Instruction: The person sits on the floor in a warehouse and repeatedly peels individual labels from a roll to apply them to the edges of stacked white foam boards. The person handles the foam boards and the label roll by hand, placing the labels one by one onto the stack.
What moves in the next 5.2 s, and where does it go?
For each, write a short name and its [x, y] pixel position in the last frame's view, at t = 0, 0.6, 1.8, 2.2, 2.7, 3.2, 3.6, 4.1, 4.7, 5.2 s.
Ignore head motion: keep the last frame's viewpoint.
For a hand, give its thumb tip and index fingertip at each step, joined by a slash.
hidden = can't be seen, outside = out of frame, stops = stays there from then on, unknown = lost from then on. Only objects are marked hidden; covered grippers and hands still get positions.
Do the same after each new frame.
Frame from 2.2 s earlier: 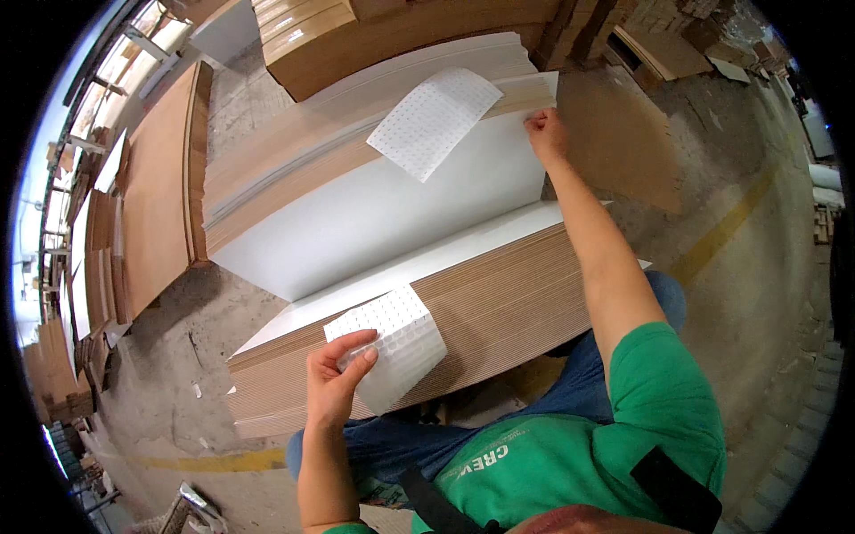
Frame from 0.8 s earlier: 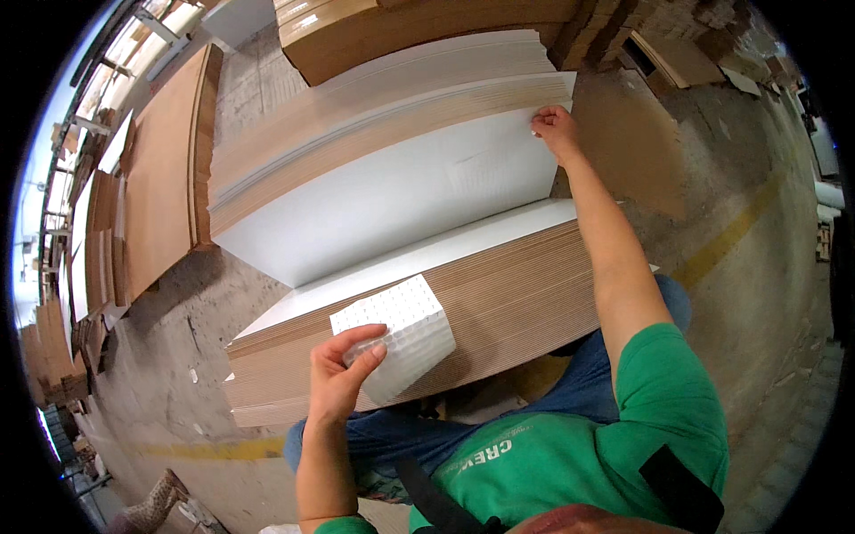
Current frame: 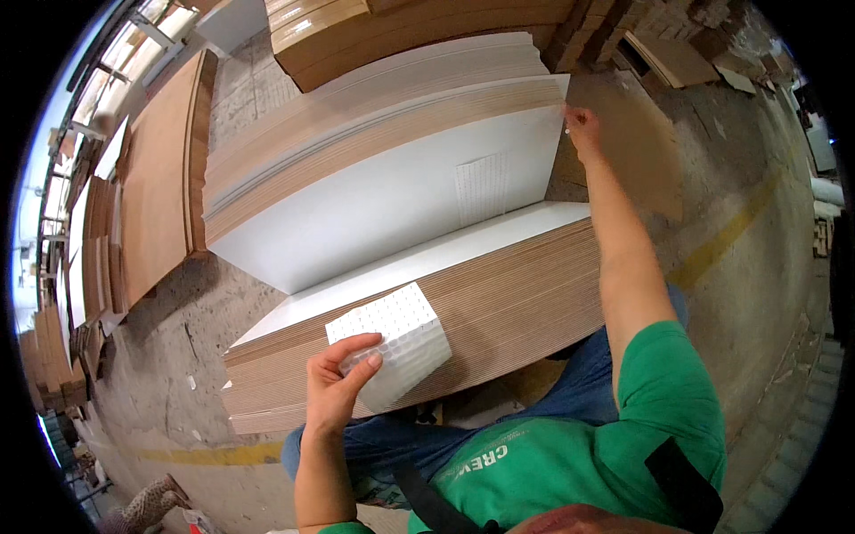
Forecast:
folded white label sheet: [395, 342] [394, 342] [295, 311] [330, 316] [325, 316] [333, 326] [333, 322] [331, 326] [317, 331] [364, 350]
flat white label sheet: [484, 188] [470, 192] [474, 345] stops
long white board: hidden hidden [413, 187] [402, 190] [420, 199] [443, 248] [443, 248] [443, 248] hidden hidden
long white board: hidden hidden hidden hidden hidden [401, 189] [400, 190] [429, 181] [414, 225] hidden
left hand: [380, 359]/[377, 339] [381, 360]/[379, 341] [280, 344]/[272, 323] [291, 337]/[292, 321] [286, 342]/[288, 324] [283, 347]/[284, 330] [290, 349]/[292, 333] [287, 341]/[294, 325] [297, 355]/[284, 327] [358, 365]/[341, 330]
right hand: [556, 111]/[565, 115] [479, 176]/[476, 166] [566, 113]/[569, 125] [559, 105]/[563, 116] [576, 120]/[585, 131] [538, 123]/[543, 114] [531, 121]/[545, 115] [558, 104]/[562, 110] [563, 131]/[557, 129] [441, 328]/[411, 268]

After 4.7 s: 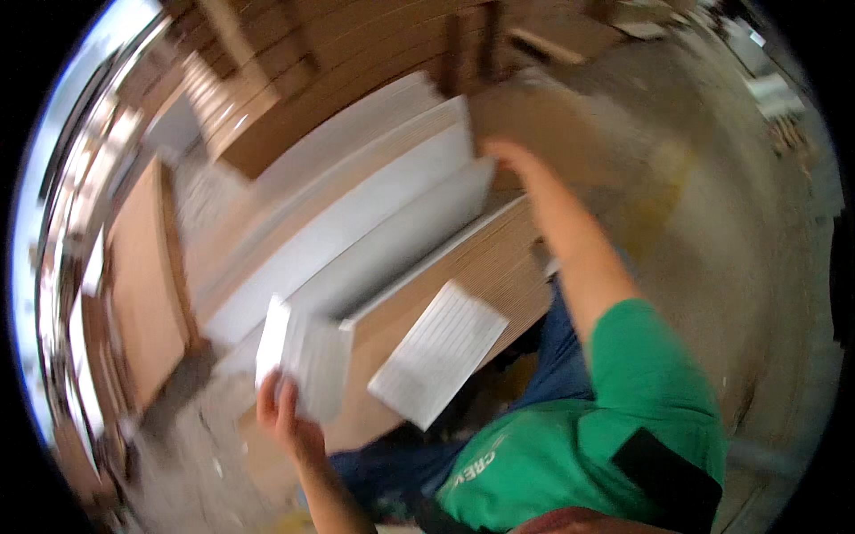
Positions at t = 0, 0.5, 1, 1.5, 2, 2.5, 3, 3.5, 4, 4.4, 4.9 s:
folded white label sheet: [306, 358] [340, 360] [335, 367] [342, 369] [348, 355] [349, 356] [349, 356] [336, 348] [310, 360] [318, 356] [318, 353]
long white board: [374, 259] hidden hidden hidden [393, 278] [393, 278] [393, 278] hidden hidden hidden hidden
long white board: hidden [340, 245] [340, 245] [340, 245] [340, 245] [340, 245] [361, 238] [378, 252] hidden hidden hidden
left hand: [292, 379]/[279, 359] [337, 372]/[321, 348] [334, 379]/[315, 354] [342, 373]/[326, 352] [334, 363]/[321, 345] unknown
right hand: [492, 144]/[489, 145] [391, 325]/[358, 283] [377, 340]/[356, 324] [383, 337]/[367, 339] [456, 152]/[459, 152] [474, 139]/[483, 140] [486, 122]/[490, 129] [507, 142]/[494, 133] [407, 261]/[394, 244] [355, 333]/[348, 321] [357, 329]/[350, 320]

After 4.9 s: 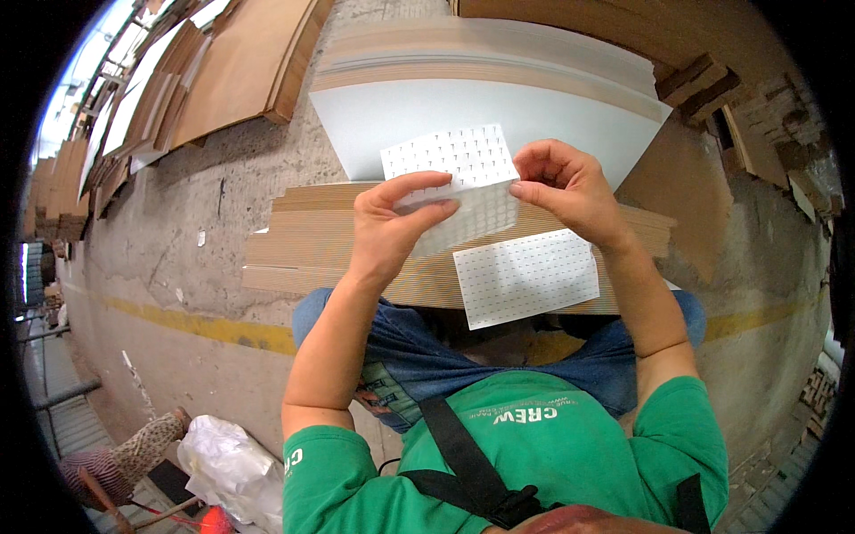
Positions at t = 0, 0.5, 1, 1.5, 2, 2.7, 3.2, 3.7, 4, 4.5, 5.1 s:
folded white label sheet: [458, 182] [456, 198] [455, 201] [458, 201] [456, 214] [464, 183] [474, 199] [475, 205] [474, 228] [482, 214] [446, 227]
long white board: [488, 111] [488, 111] [488, 111] [488, 111] [488, 111] [545, 121] hidden hidden hidden hidden hidden
left hand: [451, 210]/[447, 180] [453, 207]/[445, 176] [449, 198]/[441, 174] [431, 195]/[425, 177] [430, 204]/[424, 190] [428, 196]/[424, 175] [470, 214]/[462, 176] [467, 215]/[465, 195] [460, 213]/[460, 204] [447, 199]/[449, 192] [464, 205]/[463, 190]
right hand: [516, 187]/[516, 175] [512, 187]/[507, 175] [510, 187]/[509, 174] [591, 132]/[593, 129] [639, 134]/[648, 139] [663, 158]/[663, 158] [505, 212]/[501, 180] [498, 208]/[498, 193] [522, 197]/[514, 196] [540, 184]/[531, 182] [466, 197]/[450, 189]

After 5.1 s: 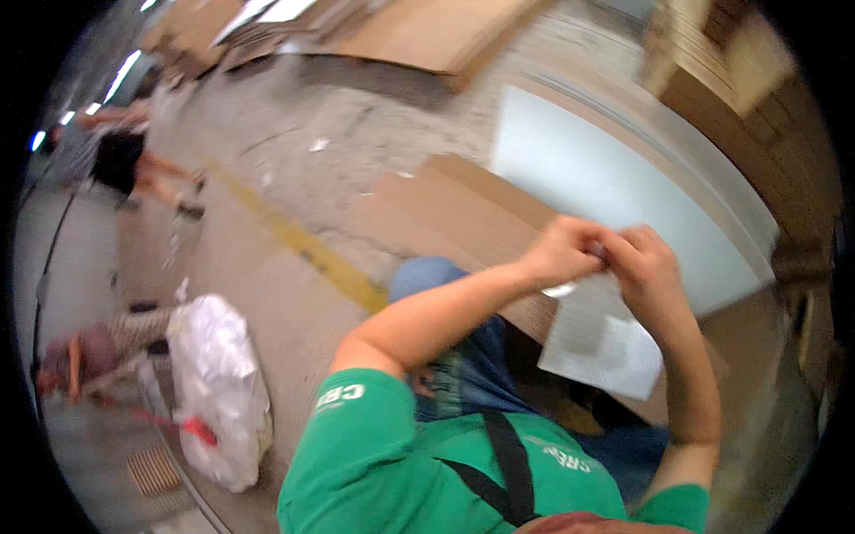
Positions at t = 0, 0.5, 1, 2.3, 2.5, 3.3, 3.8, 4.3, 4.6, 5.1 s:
folded white label sheet: [585, 274] [602, 273] [602, 277] [597, 271] [600, 273] [607, 275] [607, 271] [610, 275] [607, 274] [615, 267]
long white board: hidden hidden hidden hidden hidden hidden [690, 225] [674, 221] [669, 219] [656, 225]
left hand: [606, 265]/[610, 252] [595, 272]/[605, 242] [588, 254]/[587, 228] [575, 243]/[579, 221] [579, 244]/[581, 222] [585, 249]/[587, 225] [584, 247]/[586, 224] [587, 251]/[588, 228] [584, 249]/[585, 228] [589, 249]/[592, 225]
right hand: [617, 260]/[611, 246] [627, 271]/[628, 262] [731, 275]/[734, 276] [754, 319]/[754, 324] [744, 284]/[747, 285] [755, 283]/[750, 292] [749, 286]/[750, 286] [750, 281]/[748, 291] [753, 278]/[749, 288] [752, 304]/[751, 315]

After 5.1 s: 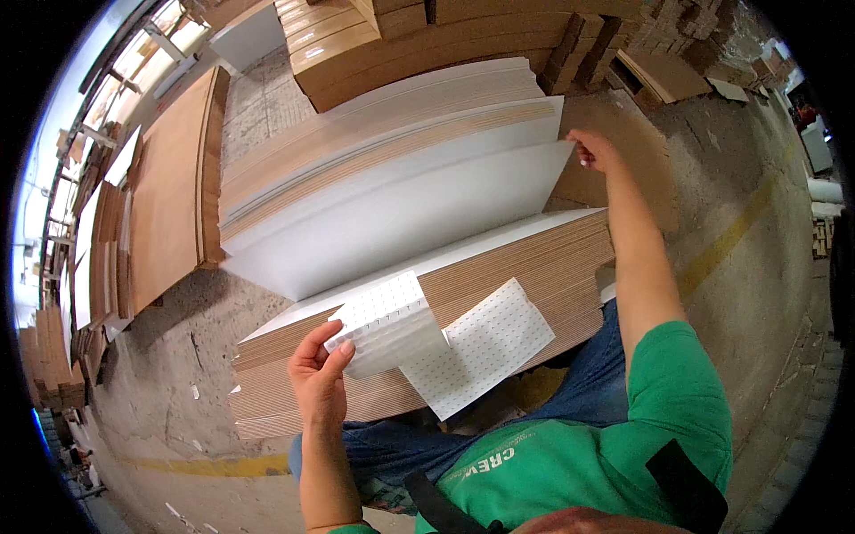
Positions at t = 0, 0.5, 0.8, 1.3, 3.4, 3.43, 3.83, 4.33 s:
folded white label sheet: [386, 324] [388, 326] [396, 328] [383, 334] [399, 346] [400, 341] [392, 346] [389, 351]
long white board: [407, 216] [425, 263] [425, 263] [425, 263] hidden hidden hidden hidden
left hand: [348, 347]/[336, 322] [350, 346]/[337, 323] [354, 352]/[342, 327] [342, 350]/[331, 327] [365, 337]/[367, 318] [367, 335]/[369, 316] [363, 342]/[362, 325] [354, 342]/[353, 325]
right hand: [570, 139]/[580, 145] [531, 136]/[534, 126] [535, 133]/[545, 125] [543, 121]/[549, 122] [501, 157]/[500, 157] [517, 144]/[517, 145] [528, 135]/[535, 137] [534, 115]/[544, 125]

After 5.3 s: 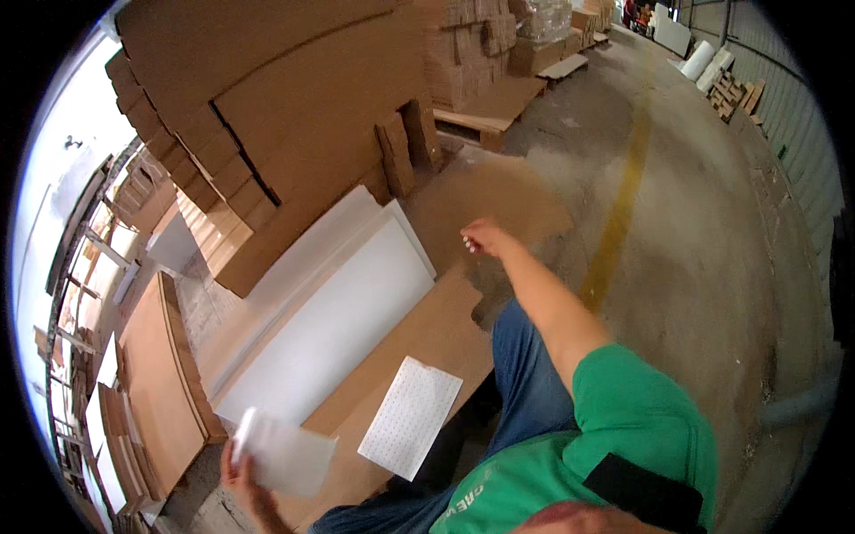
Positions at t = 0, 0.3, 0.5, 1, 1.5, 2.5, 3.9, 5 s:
folded white label sheet: [282, 451] hidden hidden hidden hidden [184, 479] [254, 415] [301, 410]
left hand: [248, 455]/[233, 438] [192, 475]/[166, 459] [206, 474]/[180, 458] [209, 475]/[183, 458] [213, 482]/[186, 465] [151, 464]/[139, 437] [220, 421]/[201, 402] [278, 417]/[268, 405]
right hand: [459, 232]/[461, 235] [427, 243]/[429, 246] [436, 239]/[437, 243] [428, 243]/[429, 249] [427, 246]/[429, 251] [427, 252]/[430, 257] [432, 255]/[432, 258] [393, 255]/[394, 249]

